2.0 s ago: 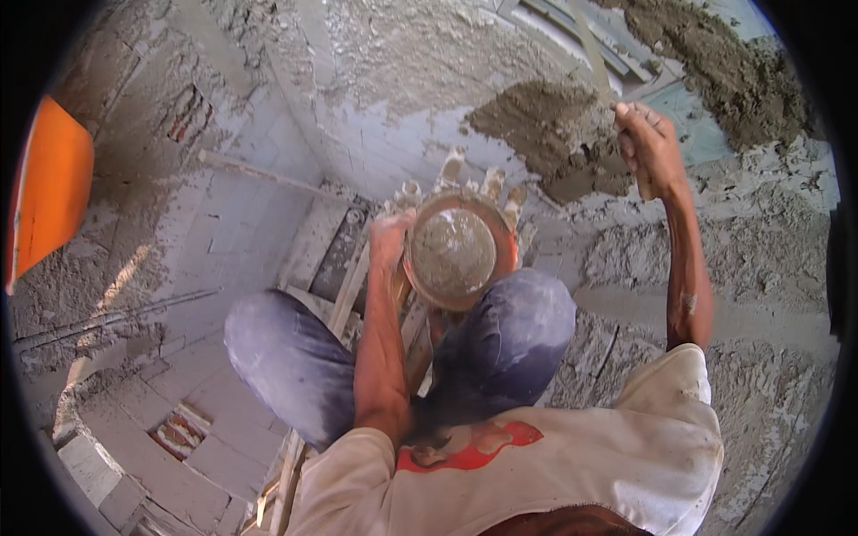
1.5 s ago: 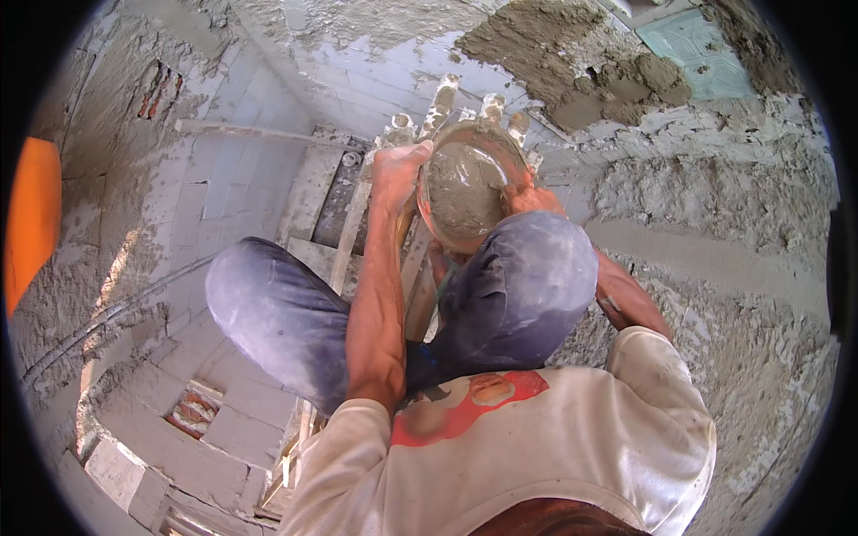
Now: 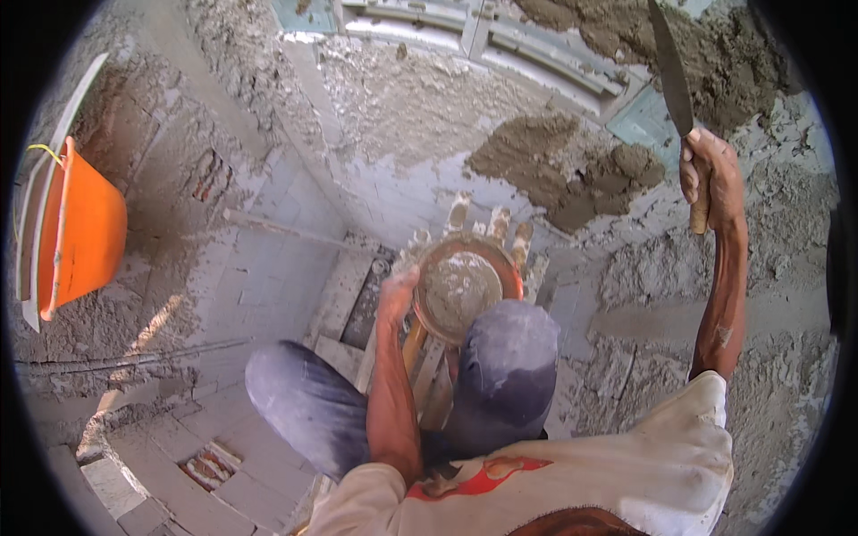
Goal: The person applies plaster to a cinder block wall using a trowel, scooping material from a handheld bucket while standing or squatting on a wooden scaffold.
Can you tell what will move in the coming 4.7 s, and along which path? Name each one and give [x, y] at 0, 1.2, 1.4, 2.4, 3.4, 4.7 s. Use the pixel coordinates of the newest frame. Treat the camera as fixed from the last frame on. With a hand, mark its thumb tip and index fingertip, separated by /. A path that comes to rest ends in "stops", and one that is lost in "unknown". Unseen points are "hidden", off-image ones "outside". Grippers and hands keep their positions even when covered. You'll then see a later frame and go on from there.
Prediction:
pointed steel trowel with wooden handle: [680, 105] [520, 253] [488, 208] [544, 270] [556, 210] [569, 249]
mortar-coated orange bucket with wire handle: [465, 287] [465, 287] [465, 287] [491, 295] [497, 289] [485, 238]
left hand: [413, 268]/[416, 270] [420, 250]/[425, 263] [362, 256]/[374, 266] [467, 259]/[465, 262] [408, 247]/[417, 261] [445, 264]/[435, 251]
right hand: [694, 128]/[689, 154] [544, 279]/[551, 265] [550, 244]/[556, 229] [562, 299]/[565, 284] [620, 250]/[625, 237] [609, 301]/[613, 285]

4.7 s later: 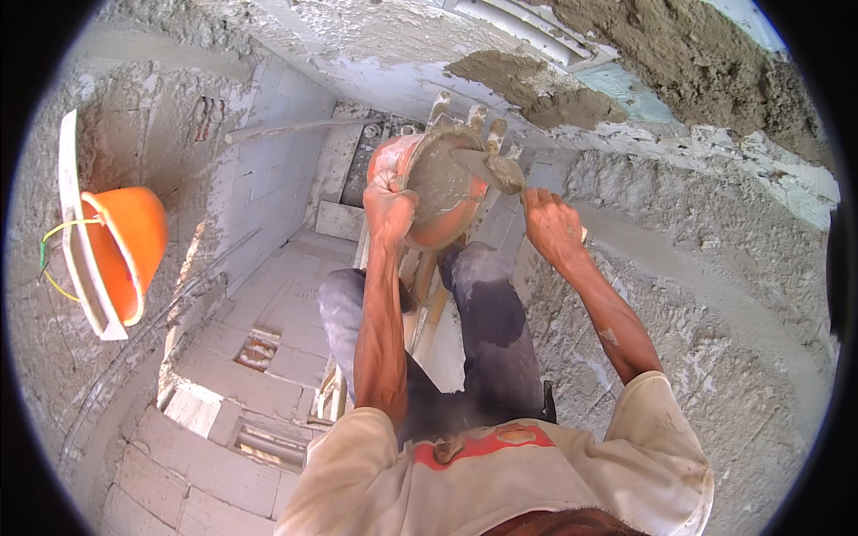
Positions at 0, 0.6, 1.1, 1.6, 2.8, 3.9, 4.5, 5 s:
pointed steel trowel with wooden handle: [503, 173] [451, 288] [255, 325] hidden hidden [392, 383] hidden hidden
mortar-coated orange bucket with wire handle: [432, 185] [388, 286] [307, 386] [317, 416] [291, 423] outside [258, 460] [265, 463]
left hand: [407, 197]/[399, 191] [332, 328]/[285, 336] [310, 425]/[284, 423] [312, 433]/[268, 390] [295, 445]/[280, 444] [219, 472]/[180, 499] [267, 471]/[253, 463] [259, 432]/[243, 449]
right hand: [530, 214]/[535, 203] [511, 322]/[520, 285] [378, 327]/[416, 301] unknown

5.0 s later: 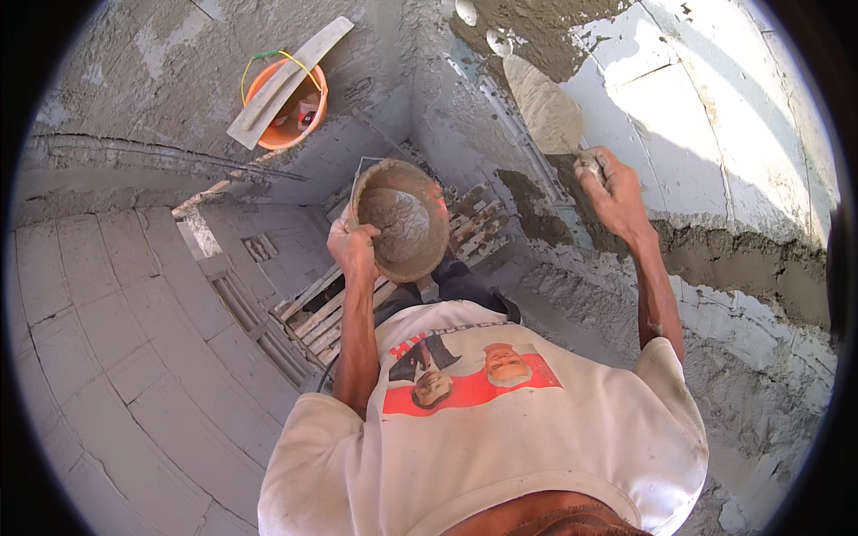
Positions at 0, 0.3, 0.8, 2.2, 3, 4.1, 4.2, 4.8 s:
pointed steel trowel with wooden handle: [558, 127] [483, 210] [444, 222] [482, 206] [454, 206] [452, 225] [450, 225] [420, 234]
mortar-coated orange bucket with wire handle: [398, 220] [440, 204] [439, 194] [458, 202] [355, 228] [464, 196] [464, 195] [381, 215]
left hand: [373, 225]/[357, 226] [417, 204]/[406, 195] [407, 177]/[379, 188] [440, 198]/[426, 192] [315, 233]/[313, 233] [439, 190]/[418, 184] [439, 188]/[416, 183] [342, 211]/[329, 220]
right hand: [582, 169]/[584, 167] [506, 239]/[510, 222] [472, 248]/[480, 235] [499, 244]/[504, 233] [490, 216]/[492, 223] [476, 253]/[481, 239] [471, 254]/[476, 240] [460, 258]/[464, 254]

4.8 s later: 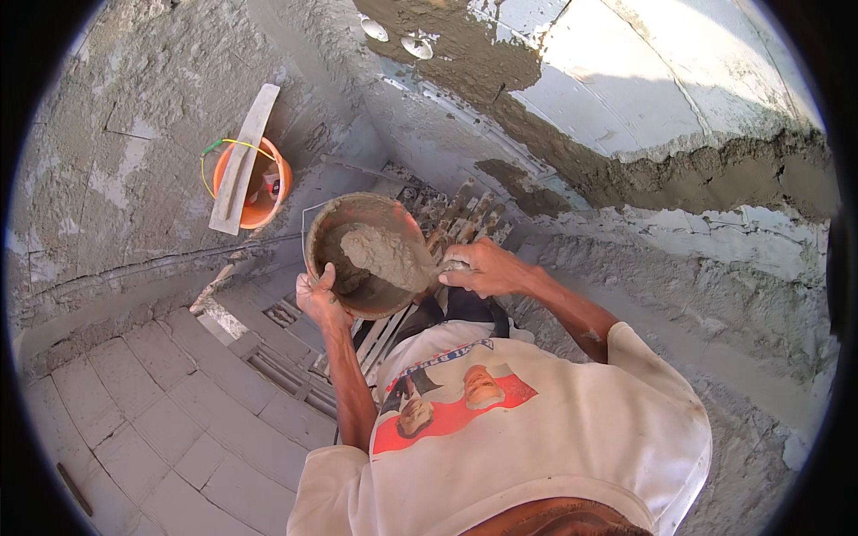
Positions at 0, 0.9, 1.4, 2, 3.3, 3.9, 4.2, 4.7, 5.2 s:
pointed steel trowel with wooden handle: [406, 263] [477, 201] [488, 210] [448, 258] [501, 236] [455, 257] [481, 276] [604, 213] [487, 235]
mortar-coated orange bucket with wire handle: [367, 255] [442, 225] [447, 216] [433, 239] [469, 236] [443, 236] [390, 256] [417, 252] [482, 219]
left hand: [330, 263]/[321, 275] [410, 222]/[386, 218] [415, 226]/[391, 228] [394, 230]/[372, 248] [442, 238]/[430, 233] [399, 217]/[375, 231] [359, 261]/[343, 261] [384, 249]/[376, 246] [440, 221]/[423, 217]
right hand: [451, 274]/[455, 267] [500, 241]/[499, 222] [511, 255]/[512, 240] [467, 285]/[480, 275] [517, 270]/[522, 262] [473, 285]/[484, 275] [522, 291]/[526, 294] [612, 267]/[606, 263] [512, 273]/[513, 257]

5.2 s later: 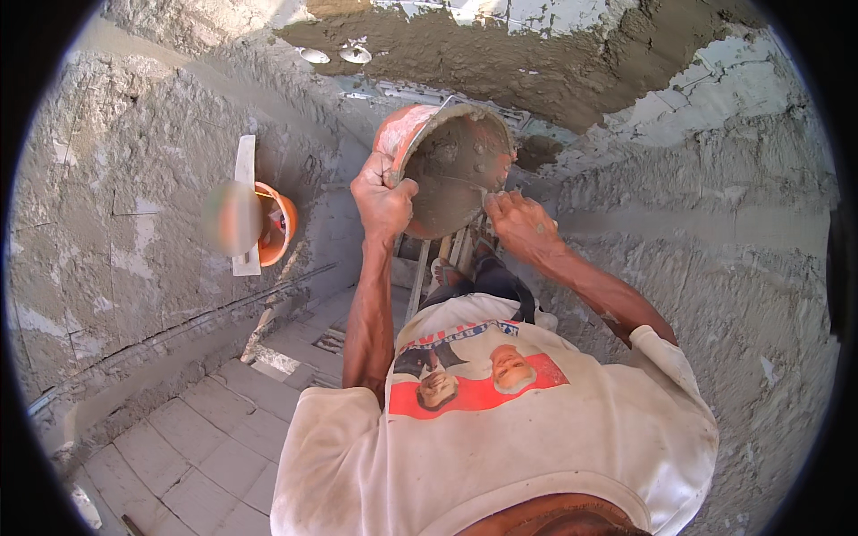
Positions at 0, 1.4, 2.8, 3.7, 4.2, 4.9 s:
pointed steel trowel with wooden handle: [469, 188] [399, 76] [432, 204] [478, 3] [459, 174] [446, 153]
mortar-coated orange bucket with wire handle: [446, 167] [370, 277] [428, 169] [374, 262] [410, 183] [417, 144]
left hand: [411, 185]/[391, 185] [361, 304]/[350, 309] [399, 176]/[379, 195] [357, 288]/[344, 296] [375, 199]/[356, 202] [372, 160]/[346, 163]
right hand: [507, 214]/[501, 198] [426, 66]/[435, 75] [463, 234]/[467, 224] [495, 23]/[504, 34] [501, 199]/[497, 189] [480, 177]/[469, 160]

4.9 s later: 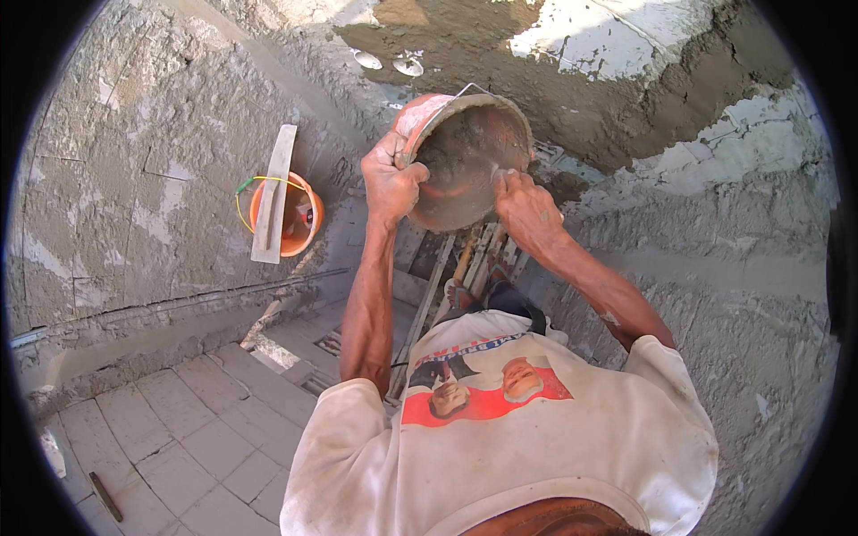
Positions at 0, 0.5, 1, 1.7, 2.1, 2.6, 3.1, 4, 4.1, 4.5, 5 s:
pointed steel trowel with wooden handle: [485, 174] [491, 152] [452, 202] [413, 233] [618, 45] [493, 175] [475, 183] [492, 185] [478, 195] [469, 201] [512, 261]
mortar-coated orange bucket with wire handle: [464, 161] [442, 157] [449, 164] [392, 229] [403, 250] [457, 192] [467, 166] [480, 156] [485, 163] [462, 177] [376, 271]
left hand: [419, 168]/[395, 167] [414, 180]/[396, 184] [415, 173]/[401, 192] [366, 256]/[353, 263] [382, 270]/[368, 274] [425, 194]/[406, 189] [422, 170]/[405, 163] [444, 189]/[429, 194] [451, 186]/[433, 191] [416, 187]/[407, 195] [356, 284]/[347, 280]
right hand: [514, 201]/[506, 184] [526, 195]/[524, 180] [473, 238]/[476, 227] [455, 248]/[462, 240] [624, 64]/[628, 81] [523, 220]/[519, 199] [516, 214]/[509, 193] [516, 218]/[518, 210] [502, 229]/[505, 220] [485, 240]/[494, 230] [565, 248]/[567, 254]

